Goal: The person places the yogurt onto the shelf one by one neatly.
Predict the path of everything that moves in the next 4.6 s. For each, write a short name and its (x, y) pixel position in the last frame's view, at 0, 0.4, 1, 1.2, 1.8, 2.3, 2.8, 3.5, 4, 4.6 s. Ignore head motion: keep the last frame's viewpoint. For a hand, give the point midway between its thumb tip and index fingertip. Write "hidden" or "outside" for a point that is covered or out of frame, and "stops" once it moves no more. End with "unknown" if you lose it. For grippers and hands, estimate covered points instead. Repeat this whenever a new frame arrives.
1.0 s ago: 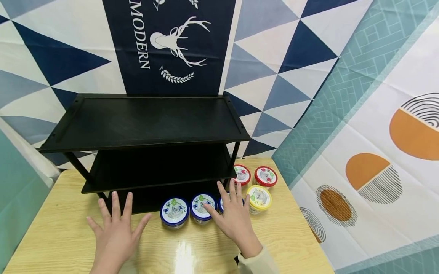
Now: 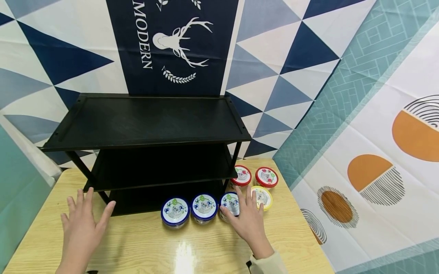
left hand: (108, 196) (97, 192) (80, 182) (78, 177) (82, 167) (82, 165) (87, 162) (96, 163) stops
right hand: (236, 197) (242, 199) (244, 205) (245, 208) (245, 213) (245, 214) (242, 214) (241, 212) stops

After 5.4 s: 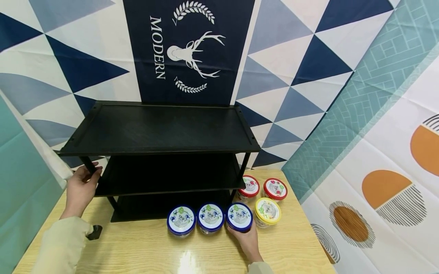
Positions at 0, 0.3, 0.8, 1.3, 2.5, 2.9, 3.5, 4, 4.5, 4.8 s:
blue-lidded yogurt tub: (239, 217) (240, 217) (241, 216) (242, 213) (244, 210) (244, 210) (242, 208) (239, 207) (237, 204) (235, 203)

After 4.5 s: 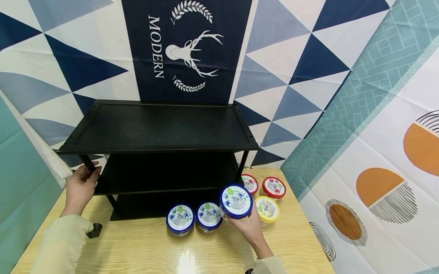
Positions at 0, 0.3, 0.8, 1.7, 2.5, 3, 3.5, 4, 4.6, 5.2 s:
blue-lidded yogurt tub: (236, 202) (234, 201) (231, 198) (224, 192) (217, 188) (212, 184) (207, 180) (201, 178) (196, 175) (190, 172)
right hand: (243, 204) (241, 203) (238, 200) (232, 195) (225, 190) (220, 186) (215, 182) (209, 180) (204, 176) (198, 173)

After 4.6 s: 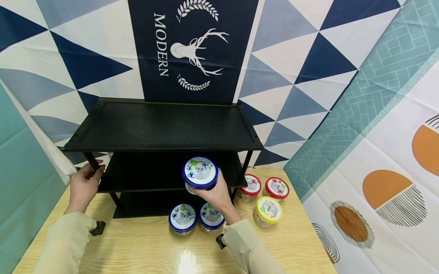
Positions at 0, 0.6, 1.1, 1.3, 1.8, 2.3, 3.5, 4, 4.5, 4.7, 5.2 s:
blue-lidded yogurt tub: (200, 174) (193, 171) (189, 169) (187, 168) (185, 167) (180, 165) (167, 163) stops
right hand: (208, 176) (202, 172) (198, 170) (195, 169) (193, 168) (189, 165) (176, 162) unknown

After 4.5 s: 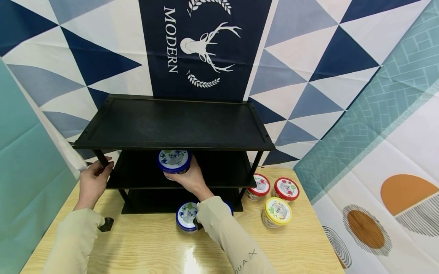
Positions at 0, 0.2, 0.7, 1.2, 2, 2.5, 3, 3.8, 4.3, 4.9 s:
right hand: (183, 161) (182, 161) (183, 162) (182, 162) (182, 162) (182, 163) (183, 164) (195, 167) (211, 170) (227, 178)

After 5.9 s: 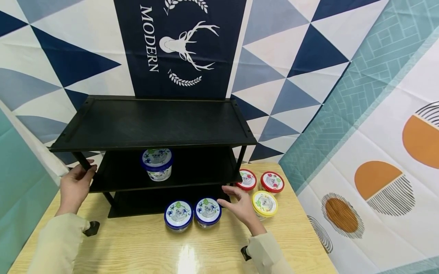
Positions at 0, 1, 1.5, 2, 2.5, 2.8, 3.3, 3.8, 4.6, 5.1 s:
right hand: (228, 194) (225, 210) (223, 213) (221, 215) (220, 215) (220, 215) (218, 216) stops

